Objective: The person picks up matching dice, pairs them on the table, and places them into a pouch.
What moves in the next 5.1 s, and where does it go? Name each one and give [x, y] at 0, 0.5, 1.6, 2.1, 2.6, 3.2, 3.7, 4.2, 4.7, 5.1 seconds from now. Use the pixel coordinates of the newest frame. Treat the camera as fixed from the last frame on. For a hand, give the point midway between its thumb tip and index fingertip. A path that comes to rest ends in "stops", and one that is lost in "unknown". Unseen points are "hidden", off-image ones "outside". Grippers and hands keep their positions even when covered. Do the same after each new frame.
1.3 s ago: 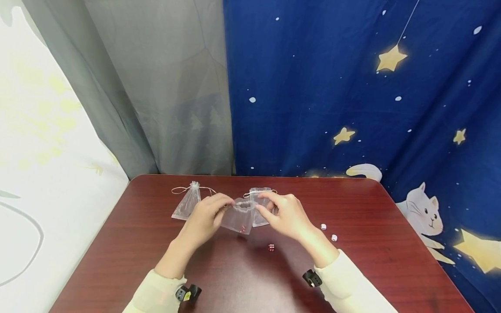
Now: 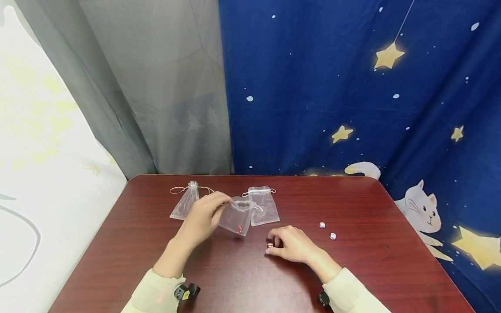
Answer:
red die: [240, 230] [239, 231] [244, 232] [241, 230] [239, 231] [246, 221] [238, 222] [228, 226] [228, 218] [226, 215]
red die: [270, 246] [270, 243] [256, 200] [237, 234] [234, 235] [244, 224] [236, 226] [227, 230] [227, 223] [228, 219]
sheer white drawstring pouch: [236, 217] [236, 218] [240, 219] [238, 220] [238, 219] [238, 210] [232, 212] [222, 216] [220, 208] [220, 209]
left hand: [225, 204] [225, 205] [231, 206] [231, 206] [229, 204] [221, 197] [197, 198] [189, 199] [188, 194] [195, 186]
right hand: [263, 247] [265, 247] [249, 204] [247, 203] [251, 207] [257, 201] [259, 200] [251, 200] [242, 187] [239, 183]

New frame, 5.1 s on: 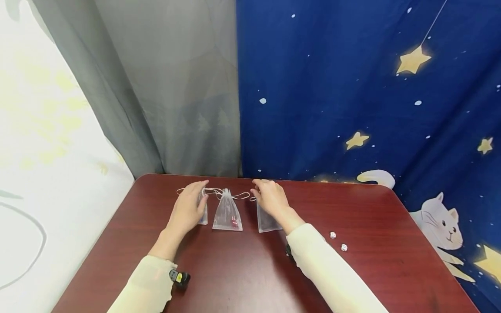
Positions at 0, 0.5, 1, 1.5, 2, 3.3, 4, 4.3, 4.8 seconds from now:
white die: [333, 235] [333, 235] [333, 235] [333, 235] [333, 235] [321, 235] [284, 253] [270, 264] [263, 272]
left hand: [203, 189] [228, 209] [256, 228] [263, 237] [261, 240] unknown
right hand: [248, 187] [261, 199] [286, 208] [317, 212] [331, 228] [315, 238] [279, 256] [265, 268] [257, 277]

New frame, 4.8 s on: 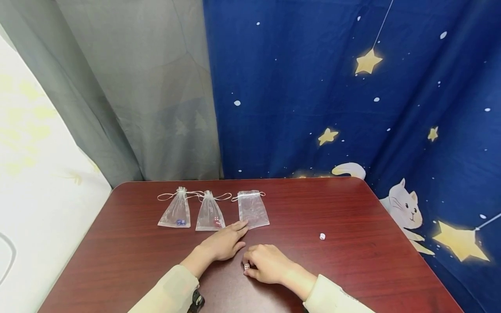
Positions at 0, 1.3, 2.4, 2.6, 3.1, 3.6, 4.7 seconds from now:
white die: [323, 237] hidden [323, 235] [320, 235] [306, 235] [289, 243] [264, 266]
right hand: [240, 272] [301, 231] [317, 239] [315, 238] [301, 240] [284, 247] [258, 271]

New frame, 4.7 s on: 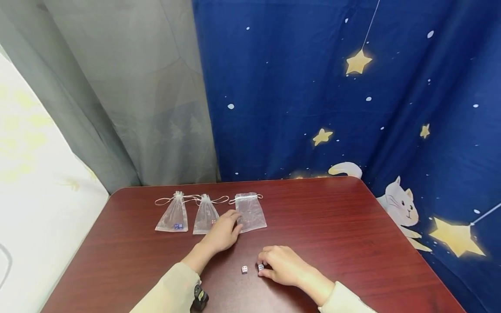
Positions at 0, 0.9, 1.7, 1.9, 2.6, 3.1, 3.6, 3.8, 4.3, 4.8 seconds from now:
sheer white drawstring pouch: [250, 212] [250, 212] [250, 205] [250, 204] [249, 212] [245, 216] [243, 221] [243, 223] [235, 232] [231, 221]
left hand: [238, 221] [233, 217] [234, 209] [233, 210] [228, 219] [217, 212] [224, 215] [225, 219] [218, 218] [216, 217]
right hand: [255, 273] [253, 272] [257, 246] [259, 231] [258, 206] [254, 211] [249, 217] [249, 218] [243, 225] [244, 221]

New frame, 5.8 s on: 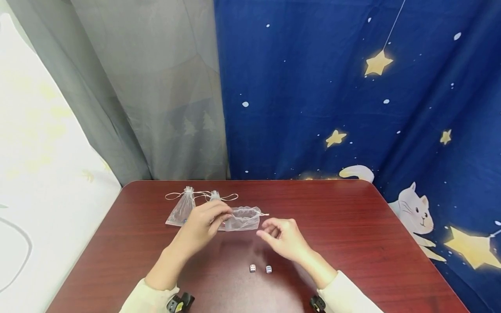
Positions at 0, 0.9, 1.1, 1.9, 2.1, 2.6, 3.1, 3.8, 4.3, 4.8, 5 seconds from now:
white die: [253, 268] [252, 268] [252, 264] [258, 230] [255, 221] [250, 230] [244, 237] [243, 242] stops
sheer white drawstring pouch: [241, 219] [241, 220] [241, 219] [242, 221] [243, 223] [248, 228] stops
left hand: [227, 216] [227, 216] [227, 216] [229, 217] [232, 219] [237, 221] [233, 220] stops
right hand: [255, 234] [247, 273] [247, 270] [250, 235] [249, 225] [244, 219] [257, 221] [266, 242] [263, 260] [262, 274] [263, 274]

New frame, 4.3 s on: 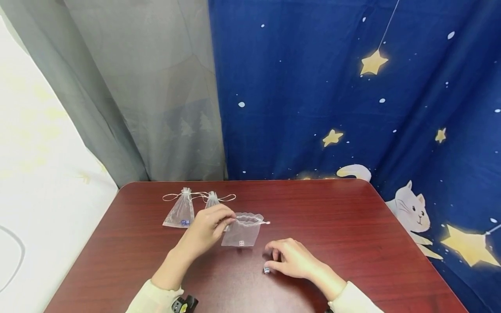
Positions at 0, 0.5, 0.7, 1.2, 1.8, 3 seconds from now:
white die: [266, 270] [266, 269] [266, 267] [268, 240] [262, 216] [252, 243]
right hand: [261, 260] [260, 275] [260, 274] [262, 246] [256, 221] [250, 223]

